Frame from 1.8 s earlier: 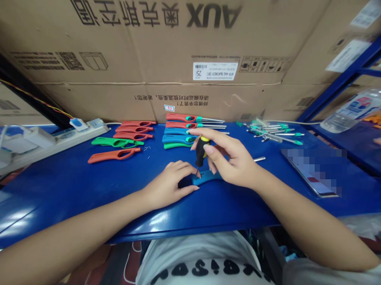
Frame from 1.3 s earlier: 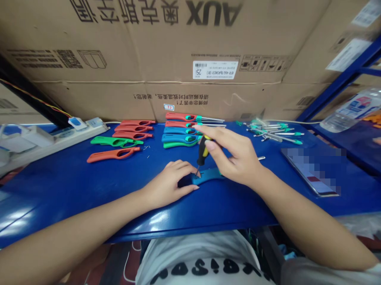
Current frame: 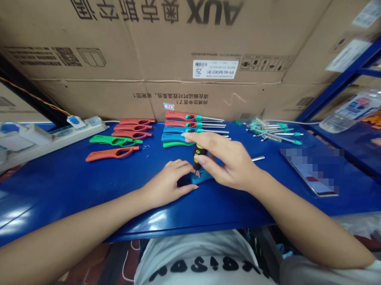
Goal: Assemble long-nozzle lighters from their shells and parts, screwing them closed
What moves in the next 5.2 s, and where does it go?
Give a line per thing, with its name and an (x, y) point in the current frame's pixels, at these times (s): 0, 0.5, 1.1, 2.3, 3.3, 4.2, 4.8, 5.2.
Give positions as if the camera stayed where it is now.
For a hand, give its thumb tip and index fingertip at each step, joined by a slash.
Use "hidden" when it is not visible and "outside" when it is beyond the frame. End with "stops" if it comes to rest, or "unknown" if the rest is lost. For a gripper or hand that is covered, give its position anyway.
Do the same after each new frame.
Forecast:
black and yellow screwdriver: (199, 156) (199, 153) (199, 154) (200, 156) (203, 154) (202, 159) (197, 157) (236, 121)
left hand: (198, 187)/(200, 177) (198, 187)/(198, 178) (198, 187)/(199, 178) (198, 187)/(199, 178) (198, 187)/(199, 179) (199, 187)/(200, 177) (199, 186)/(200, 177) (190, 185)/(199, 166)
right hand: (198, 159)/(182, 141) (200, 152)/(187, 135) (205, 151)/(186, 139) (201, 153)/(188, 137) (194, 157)/(190, 143) (197, 157)/(187, 148) (193, 161)/(185, 146) (220, 124)/(229, 118)

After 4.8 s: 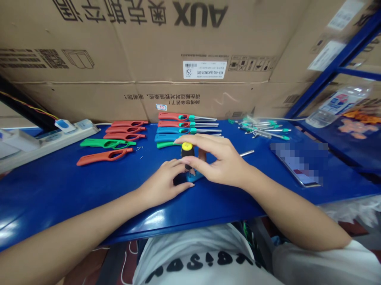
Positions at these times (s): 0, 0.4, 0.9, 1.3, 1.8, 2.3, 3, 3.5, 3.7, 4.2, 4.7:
black and yellow screwdriver: (188, 155) hidden (256, 116) (242, 134) (245, 131) (245, 131) (245, 131) (235, 129) stops
blue long-nozzle lighter: (198, 174) (206, 168) (204, 168) (205, 173) (184, 124) (181, 121) stops
red lighter shell half: (129, 123) (129, 123) (129, 123) (129, 123) hidden hidden hidden hidden hidden (130, 114) (174, 149)
red lighter shell half: (129, 125) (129, 125) (129, 125) (129, 125) hidden hidden hidden hidden hidden (130, 116) (176, 151)
left hand: (193, 184)/(194, 175) (185, 183)/(193, 164) (191, 180)/(196, 167) (183, 174)/(194, 164) (171, 128)/(174, 122) (169, 124)/(172, 118) (141, 112)/(138, 115) (140, 124)/(137, 122) (143, 124)/(140, 120) (138, 116)/(134, 111) (176, 151)/(174, 156)
right hand: (184, 159)/(176, 145) (209, 122)/(218, 117) (238, 120)/(238, 116) (235, 140)/(236, 135) (235, 141)/(236, 136) unknown

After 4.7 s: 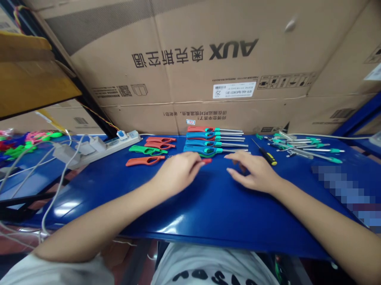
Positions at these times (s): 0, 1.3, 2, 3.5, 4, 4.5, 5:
red lighter shell half: (204, 161) (210, 165) (231, 157) (214, 171) (217, 169) stops
red lighter shell half: (204, 162) (209, 173) (209, 172) (215, 185) stops
left hand: (204, 162)/(201, 166) (195, 175)/(200, 159) (194, 174)/(194, 166) (200, 176)/(204, 178) (202, 177)/(205, 174) (207, 191)/(211, 183) (204, 189)/(206, 184)
right hand: (229, 169)/(224, 159) (239, 172)/(236, 174) (248, 160)/(249, 156) (231, 182)/(227, 179) (252, 147)/(249, 146) (306, 152)/(298, 146) (292, 151)/(296, 147)

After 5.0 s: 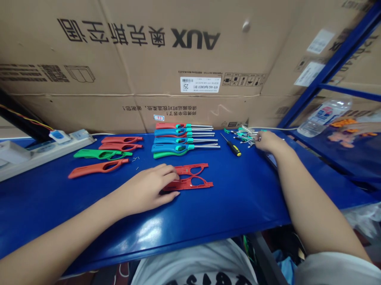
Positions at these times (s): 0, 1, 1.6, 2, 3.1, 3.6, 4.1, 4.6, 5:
red lighter shell half: (188, 169) (179, 168) stops
red lighter shell half: (188, 184) (178, 181) (181, 182) (180, 183) (180, 183) (181, 183) (173, 188) stops
metal nozzle tube with wires: hidden (212, 147) (208, 159) (207, 162) (200, 179) (202, 171) (202, 175) (202, 179) (202, 181)
left hand: (176, 192)/(178, 185) (167, 188)/(170, 182) (177, 175)/(180, 159) (174, 171)/(173, 150) (177, 174)/(175, 174) (179, 185)/(181, 173) (178, 182)/(183, 172) (175, 176)/(178, 173) (176, 178)/(177, 178)
right hand: (251, 143)/(254, 140) (211, 152)/(211, 150) (207, 162)/(208, 161) (206, 165)/(206, 163) (201, 182)/(195, 185) (204, 173)/(200, 173) (203, 179)/(203, 177) (205, 181)/(201, 181) (204, 184)/(205, 184)

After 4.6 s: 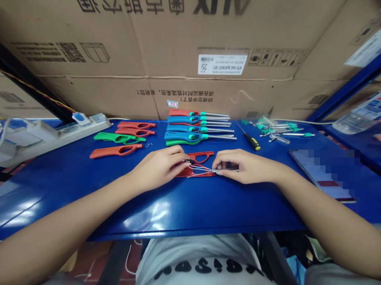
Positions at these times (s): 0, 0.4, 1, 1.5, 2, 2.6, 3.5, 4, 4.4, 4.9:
left hand: (188, 165)/(191, 162) (188, 166)/(190, 167) (191, 168)/(191, 169) (192, 167)/(192, 170) (189, 167)/(191, 169) (188, 170)/(191, 168) (189, 172)/(193, 171) (188, 170)/(189, 168) (190, 168)/(187, 172) (191, 168)/(188, 172)
right hand: (219, 173)/(215, 172) (218, 176)/(219, 175) (215, 174)/(218, 175) (207, 177)/(205, 176) (207, 179)/(203, 176) (206, 177)/(203, 175) (206, 176)/(208, 175) (207, 175)/(208, 174) (208, 173)/(204, 171) (210, 172)/(206, 175)

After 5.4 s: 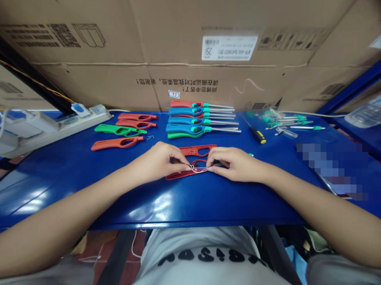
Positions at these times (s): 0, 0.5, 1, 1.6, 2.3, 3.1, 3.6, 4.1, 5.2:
red lighter shell half: (188, 172) (188, 171) (192, 170) (195, 169) (190, 168) (199, 170) (193, 169) (196, 169) (197, 170)
left hand: (191, 169)/(191, 169) (190, 167)/(189, 168) (187, 167)/(186, 172) (189, 175)/(186, 171) (193, 175)/(200, 164) (199, 172)/(198, 175) (195, 174)/(201, 170) (195, 173)/(203, 172) (197, 174)/(203, 172)

